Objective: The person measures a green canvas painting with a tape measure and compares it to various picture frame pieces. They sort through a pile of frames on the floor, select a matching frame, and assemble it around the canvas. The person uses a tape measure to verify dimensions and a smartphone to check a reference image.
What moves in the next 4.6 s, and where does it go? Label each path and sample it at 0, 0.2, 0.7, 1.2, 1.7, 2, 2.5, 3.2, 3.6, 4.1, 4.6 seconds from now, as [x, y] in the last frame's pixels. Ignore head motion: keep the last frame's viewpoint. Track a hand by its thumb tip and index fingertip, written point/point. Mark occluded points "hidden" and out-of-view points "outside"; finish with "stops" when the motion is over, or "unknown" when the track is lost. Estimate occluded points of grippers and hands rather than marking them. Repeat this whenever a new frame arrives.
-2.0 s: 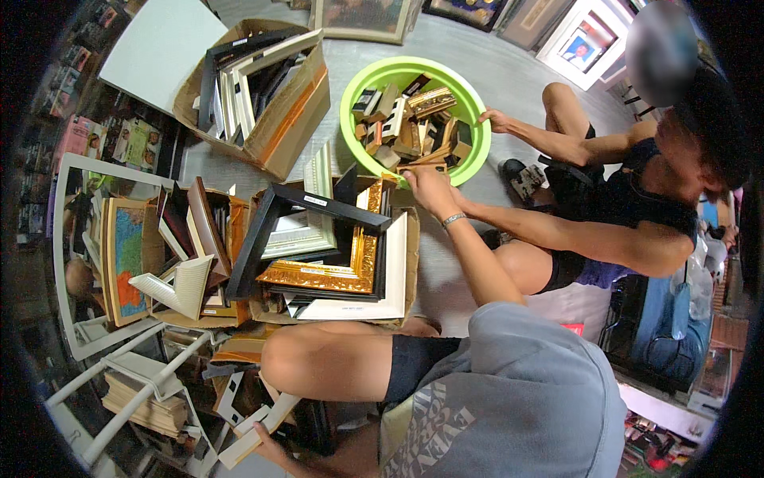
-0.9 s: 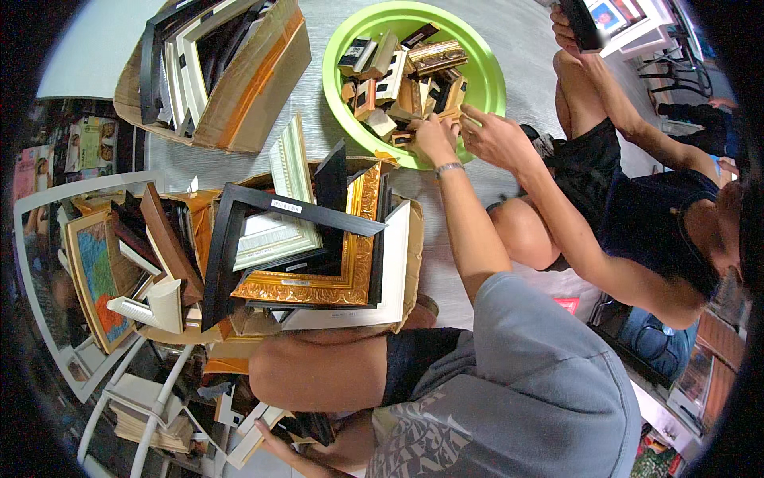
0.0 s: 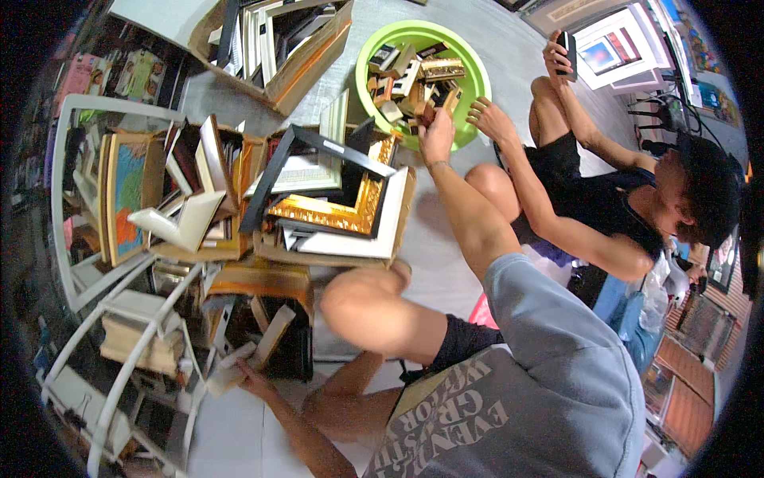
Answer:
brown wooden frame sample with white label: hidden hidden hidden hidden hidden [438, 104] [438, 104] [460, 106] [519, 86] [531, 98] hidden
cream L-shaped frame corner samples: [248, 356] [249, 369] [298, 411] [397, 330] [429, 262] [441, 262] [423, 260] [434, 197] [410, 89] [438, 81] [438, 81]
dark reddish-brown frame sample: [437, 110] [435, 129] [503, 170] [430, 126] [486, 77] hidden hidden hidden hidden hidden hidden
left hand: [239, 359]/[235, 356] [241, 371]/[235, 373] [282, 406]/[269, 401] [396, 322]/[377, 320] [431, 256]/[417, 256] [440, 255]/[425, 256] [431, 254]/[413, 255] [443, 187]/[422, 192] [419, 76]/[396, 86] [514, 63]/[490, 72] unknown
right hand: [420, 128]/[433, 113] [421, 151]/[437, 143] [497, 187]/[503, 174] [428, 140]/[441, 142] [481, 94]/[487, 93] [448, 120]/[449, 112] [451, 109]/[452, 99] [465, 121]/[472, 112] [528, 108]/[509, 105] [548, 116]/[525, 118] unknown

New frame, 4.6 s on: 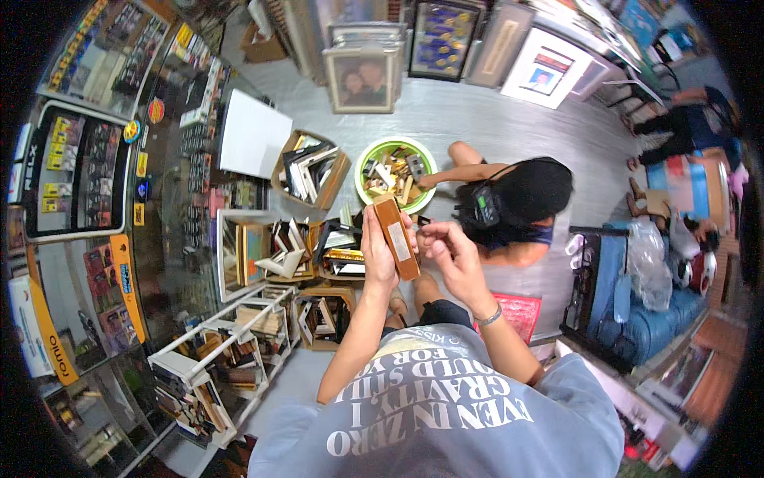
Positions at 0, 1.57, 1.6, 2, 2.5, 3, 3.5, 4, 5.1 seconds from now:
brown wooden frame sample with white label: [396, 237] [649, 241] [652, 236] [699, 184] [671, 109] [663, 104] [663, 106] [661, 105] [651, 92]
green canvas painting: hidden [642, 62] [642, 62] [642, 62] [642, 62] [642, 62] [638, 60] [634, 63] [629, 71]
left hand: [367, 211]/[392, 208] [654, 193]/[657, 209] [654, 185]/[658, 200] [674, 126]/[675, 135] [670, 110]/[665, 104] [645, 95]/[642, 99] [627, 77]/[620, 80] [623, 74]/[619, 80] [648, 91]/[644, 91]
right hand: [431, 243]/[429, 231] [655, 242]/[644, 245] [657, 236]/[646, 237] [693, 187]/[691, 187] [674, 115]/[674, 111] [665, 108]/[661, 107] [665, 108]/[660, 109] [661, 104]/[657, 106] [657, 94]/[650, 90]

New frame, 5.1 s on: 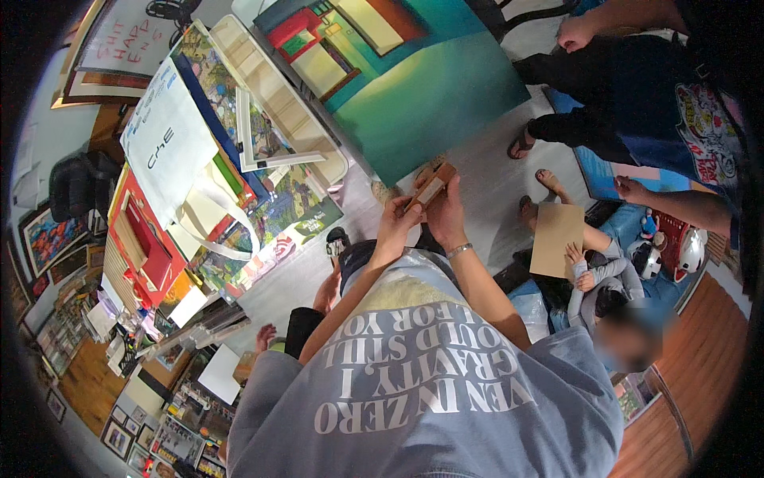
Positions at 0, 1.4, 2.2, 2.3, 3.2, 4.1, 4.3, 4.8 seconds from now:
brown wooden frame sample with white label: [430, 189] [411, 188] [420, 181] [435, 169] [433, 159] [440, 166] [434, 190] [327, 177]
green canvas painting: [392, 78] [392, 78] [392, 78] [391, 77] [392, 82] [386, 58] stops
left hand: [416, 205]/[411, 198] [390, 200]/[382, 185] [389, 192]/[383, 183] [383, 186]/[386, 179] [375, 178]/[379, 175] [408, 215]/[407, 214] [415, 221]/[411, 211] [278, 185]/[283, 166]
right hand: [455, 180]/[432, 174] [417, 187]/[415, 177] [428, 177]/[428, 170] [441, 166]/[440, 160] [440, 156]/[441, 147] [449, 162]/[451, 154] [444, 181]/[443, 171] [389, 176]/[366, 168]

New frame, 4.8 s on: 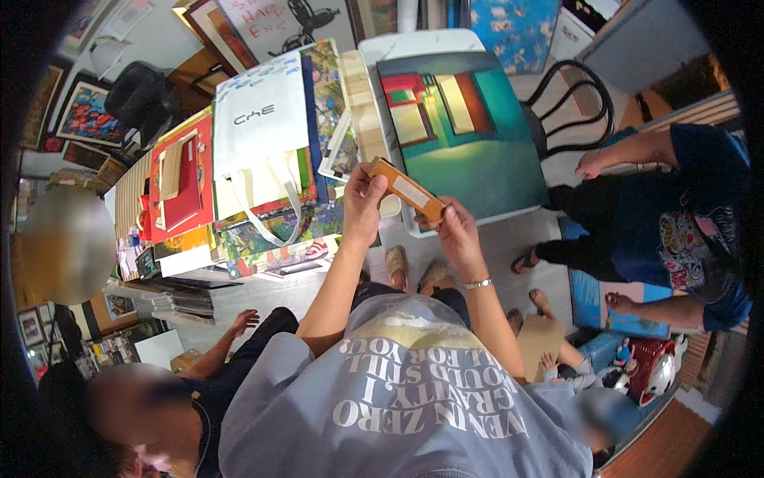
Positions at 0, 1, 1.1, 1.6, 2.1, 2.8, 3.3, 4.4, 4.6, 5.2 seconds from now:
brown wooden frame sample with white label: [408, 191] [352, 267] [343, 285] [331, 311] [259, 318] [258, 326] [251, 300] [446, 258] [448, 245] [446, 240]
left hand: [380, 176]/[381, 170] [333, 269]/[349, 258] [325, 288]/[341, 275] [317, 314]/[328, 300] [260, 326]/[272, 312] [246, 328]/[258, 318] [239, 307]/[252, 290] [432, 262]/[431, 257] [434, 250]/[434, 246] [433, 246]/[428, 240]
right hand: [449, 208]/[431, 201] [423, 263]/[414, 264] [409, 264]/[401, 262] [271, 366]/[234, 340] [232, 404]/[221, 399] [258, 334]/[263, 333] [273, 320]/[269, 298] [458, 260]/[463, 252] [461, 246]/[464, 240] [458, 240]/[462, 233]

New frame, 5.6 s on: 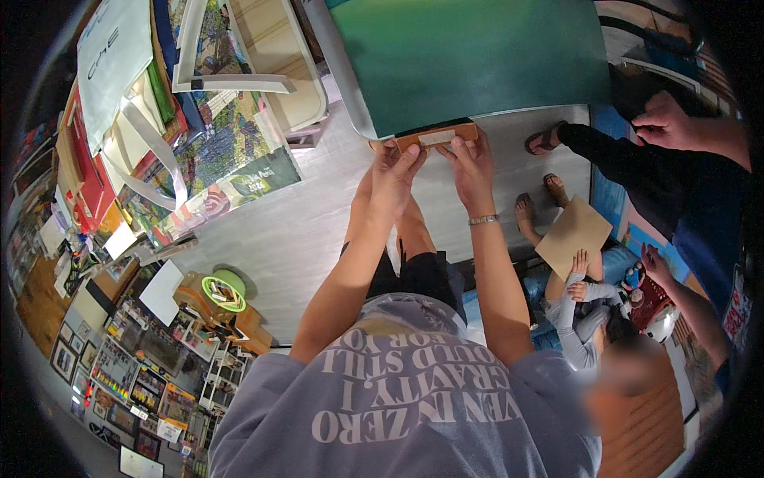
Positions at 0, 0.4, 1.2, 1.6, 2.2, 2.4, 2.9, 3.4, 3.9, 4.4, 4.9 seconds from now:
brown wooden frame sample with white label: [436, 136] [434, 136] [435, 133] [435, 132] [433, 133] [434, 132] [435, 133] [434, 134] [436, 143] [393, 192] [373, 214]
left hand: [410, 146]/[405, 136] [370, 147]/[372, 143] [370, 136]/[361, 126] [369, 137]/[360, 127] [367, 137]/[359, 128] [369, 136]/[360, 127] [377, 149]/[374, 147] [403, 144]/[397, 137] [411, 153]/[408, 140] [375, 194]/[372, 184] [357, 214]/[353, 203]
right hand: [458, 139]/[464, 123] [455, 137]/[463, 121] [457, 135]/[465, 119] [455, 134]/[463, 119] [454, 135]/[462, 118] [453, 134]/[462, 119] [454, 135]/[464, 119] [455, 135]/[464, 120] [457, 145]/[463, 129] [483, 133]/[480, 127] [456, 188]/[459, 167]

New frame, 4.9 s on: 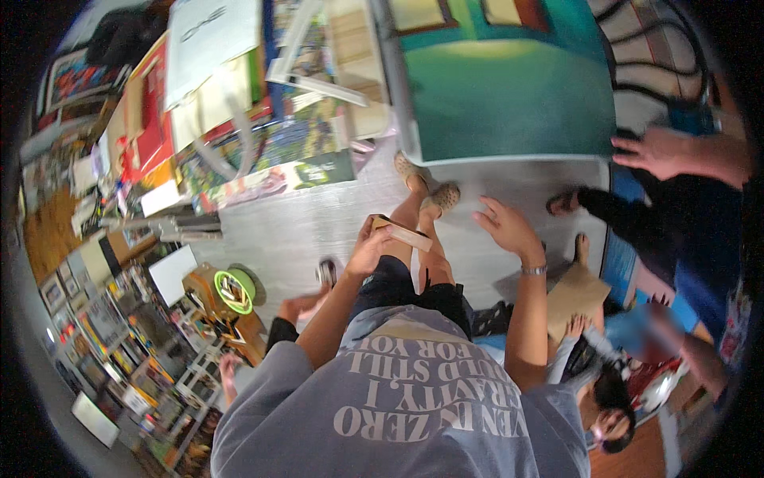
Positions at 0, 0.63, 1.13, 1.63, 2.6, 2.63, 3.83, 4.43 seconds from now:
brown wooden frame sample with white label: [401, 233] [385, 251] [368, 284] [351, 297] [445, 269] [441, 268] [452, 213] [433, 220]
yellow and black tape measure: hidden [258, 300] [284, 272] [360, 269] [486, 268] [487, 269] [485, 299] [501, 303]
left hand: [388, 229]/[386, 220] [378, 227]/[391, 220] [293, 245]/[319, 240] [313, 255]/[340, 248] [468, 240]/[469, 253] [462, 236]/[463, 250] [458, 181]/[468, 181] [429, 197]/[448, 199]
right hand: [476, 217]/[482, 202] [358, 271]/[354, 217] [302, 276]/[275, 256] [395, 262]/[371, 226] [478, 275]/[484, 248] [482, 276]/[485, 253] [482, 281]/[478, 290] [495, 285]/[493, 292]

